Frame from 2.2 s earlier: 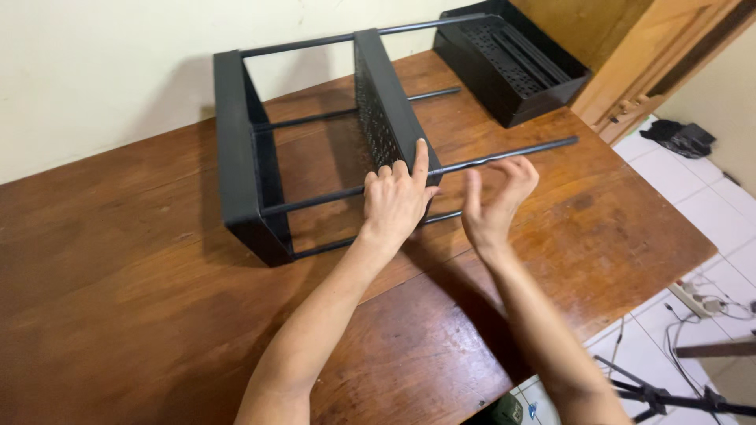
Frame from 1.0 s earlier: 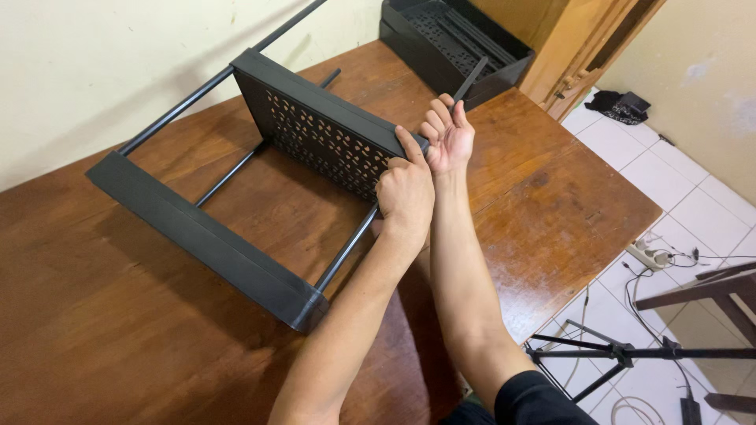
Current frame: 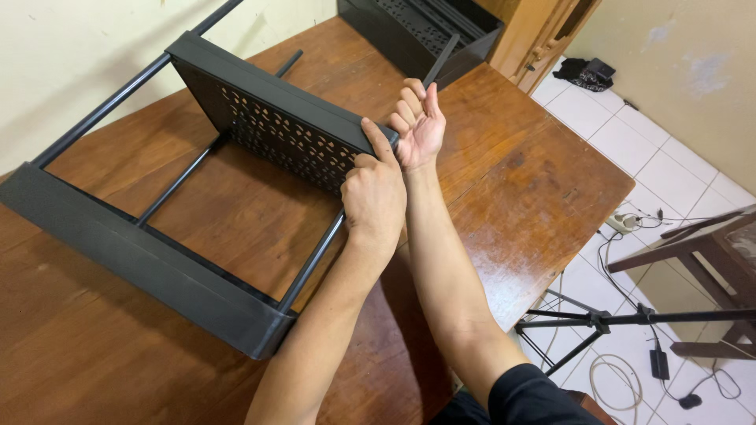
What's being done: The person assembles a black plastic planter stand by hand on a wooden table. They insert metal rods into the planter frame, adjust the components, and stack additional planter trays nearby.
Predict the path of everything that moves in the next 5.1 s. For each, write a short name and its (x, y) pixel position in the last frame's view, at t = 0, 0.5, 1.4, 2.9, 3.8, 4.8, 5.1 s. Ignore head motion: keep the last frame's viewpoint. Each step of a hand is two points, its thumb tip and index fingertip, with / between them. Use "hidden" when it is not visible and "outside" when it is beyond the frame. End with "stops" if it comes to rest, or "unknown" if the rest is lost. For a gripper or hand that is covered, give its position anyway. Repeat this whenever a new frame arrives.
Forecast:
black plastic planter stand: (230, 177) (232, 176) (236, 138) (254, 142) (296, 139) (277, 134) (269, 129)
black metal rod: (425, 86) (417, 117) (401, 216) (274, 267) (183, 276) (329, 295) (330, 291)
left hand: (379, 161)/(360, 121) (374, 170)/(360, 127) (342, 231)/(311, 186) (219, 200)/(190, 162) (173, 229)/(163, 190) (327, 247)/(288, 261) (318, 255)/(279, 266)
right hand: (437, 81)/(426, 98) (393, 132)/(385, 125) (327, 229)/(345, 230) (283, 143)/(269, 99) (306, 156)/(303, 141) (278, 169)/(271, 162) (280, 166)/(271, 158)

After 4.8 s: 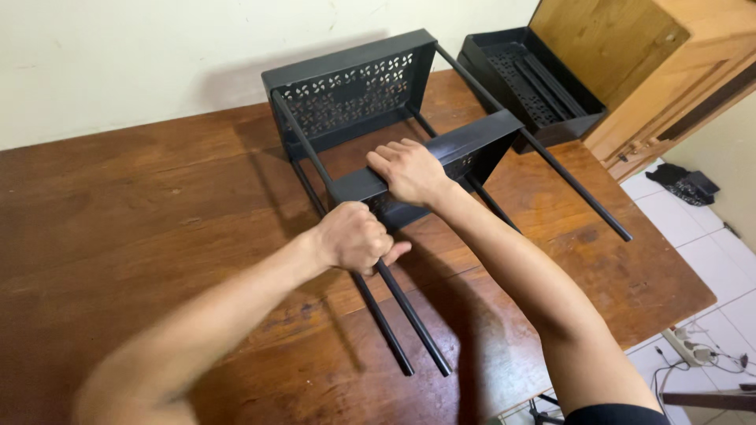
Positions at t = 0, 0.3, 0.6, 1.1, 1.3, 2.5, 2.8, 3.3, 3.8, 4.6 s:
black plastic planter stand: (396, 142) (389, 136) (388, 141) (396, 138) (397, 133) (417, 135) (417, 134) (415, 133) (392, 134) (385, 138)
black metal rod: (396, 289) (396, 287) (402, 284) (415, 286) (432, 280) (434, 279) (420, 270) (405, 269) (394, 275) (378, 275)
left hand: (407, 247)/(370, 249) (395, 252)/(359, 251) (409, 247)/(374, 251) (390, 268)/(373, 260) (437, 248)/(406, 256) (450, 242)/(420, 259) (431, 218)/(408, 244) (423, 229)/(394, 246) (396, 243)/(370, 253) (368, 259)/(337, 241)
right hand: (383, 170)/(379, 164) (384, 169)/(380, 161) (383, 177)/(380, 164) (387, 185)/(386, 168) (395, 181)/(388, 168) (397, 179)/(386, 160) (388, 169)/(378, 152) (385, 168)/(374, 147) (373, 169)/(368, 148) (349, 192)/(333, 168)

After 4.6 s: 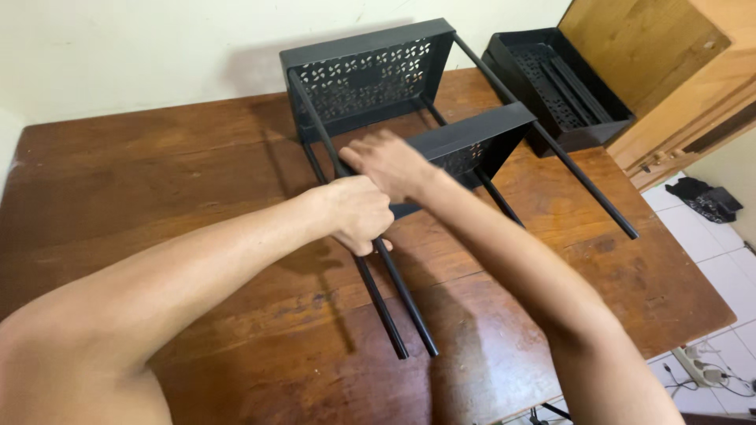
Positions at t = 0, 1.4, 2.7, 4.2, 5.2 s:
black plastic planter stand: (408, 130) (398, 141) (395, 137) (395, 137) (390, 122)
black metal rod: (390, 266) (406, 278) (269, 135) (411, 146) (625, 106)
left hand: (380, 249)/(351, 230) (407, 214)/(385, 232) (281, 151)/(306, 154) (313, 150)/(310, 145) (353, 150)/(348, 142)
right hand: (366, 182)/(352, 158) (348, 171)/(345, 163) (390, 186)/(373, 156) (517, 139)/(510, 149) (674, 150)/(680, 159)

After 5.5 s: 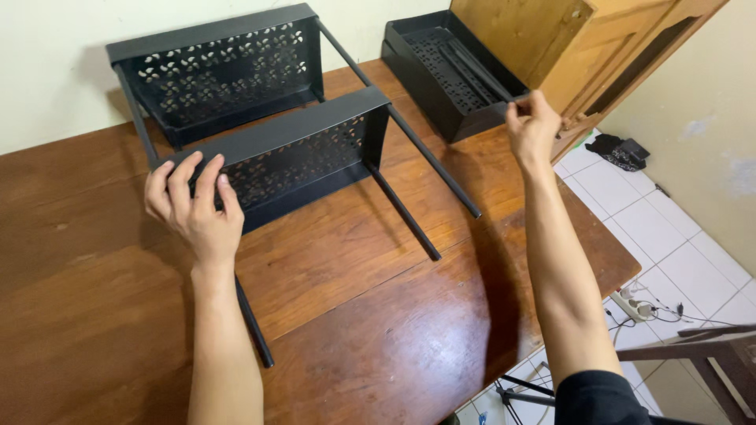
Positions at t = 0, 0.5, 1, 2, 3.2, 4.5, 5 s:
black plastic planter stand: (257, 132) (247, 125) (242, 116) (250, 149) (184, 182) (202, 181) (200, 180)
black metal rod: (484, 78) (467, 67) (462, 62) (460, 77) stops
left hand: (220, 179)/(222, 166) (204, 183)/(209, 171) (203, 181)/(207, 169) (191, 207)/(165, 169) (307, 189)/(313, 116) (345, 147)/(339, 115) (344, 136)/(338, 115)
right hand: (512, 103)/(522, 107) (482, 98)/(486, 97) (482, 92)/(482, 91) (420, 170)/(422, 154) (351, 186)/(360, 181) (351, 137)/(350, 159) (347, 142)/(360, 142)

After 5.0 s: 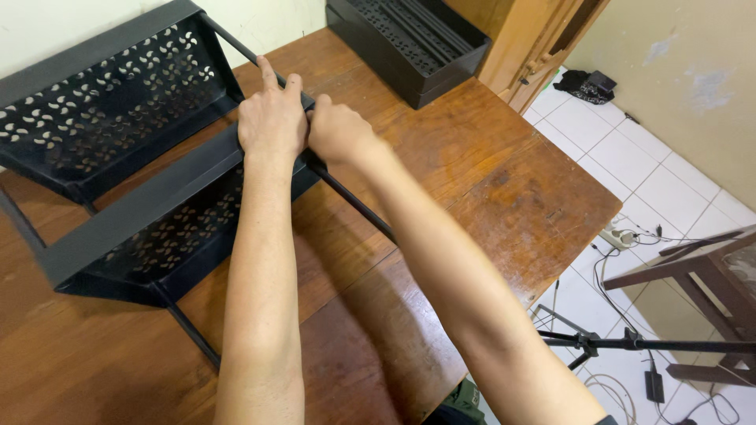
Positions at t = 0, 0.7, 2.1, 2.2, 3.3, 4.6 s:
black plastic planter stand: (148, 175) (149, 165) (154, 173) (151, 170) (151, 158) (167, 133)
left hand: (301, 107)/(290, 84) (304, 117)/(292, 79) (303, 105)/(294, 80) (302, 100)/(295, 78) (283, 172)/(290, 121) (259, 176)/(251, 143)
right hand: (306, 114)/(321, 112) (318, 102)/(328, 114) (318, 107)/(330, 109) (330, 116)/(337, 110) (307, 207)/(288, 193) (237, 249)/(245, 236)

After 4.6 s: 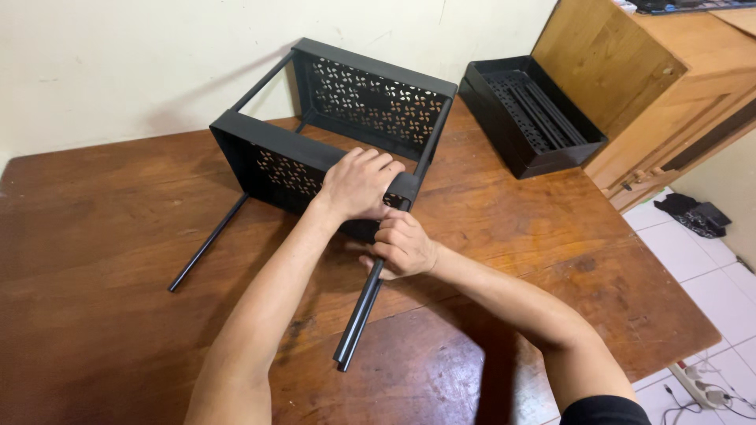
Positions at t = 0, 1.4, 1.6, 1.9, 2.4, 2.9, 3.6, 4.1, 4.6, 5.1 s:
black plastic planter stand: (343, 148) (359, 158) (395, 159) (406, 155) (412, 146) (408, 142) (410, 135) stops
left hand: (388, 198)/(394, 171) (377, 243)/(372, 223) (365, 224)/(365, 208) (386, 190)/(362, 195) (367, 189)/(367, 182) (363, 191)/(363, 176) (368, 182)/(365, 160) (363, 178)/(363, 161) (366, 176)/(363, 165) (382, 165)/(363, 176)
right hand: (362, 252)/(373, 244) (372, 227)/(376, 173) (369, 216)/(387, 166) (385, 216)/(377, 174) (386, 158)/(401, 162) (384, 140)/(393, 172) (379, 127)/(391, 126) (379, 126)/(388, 126) (378, 128)/(387, 130) (382, 127)/(391, 135)

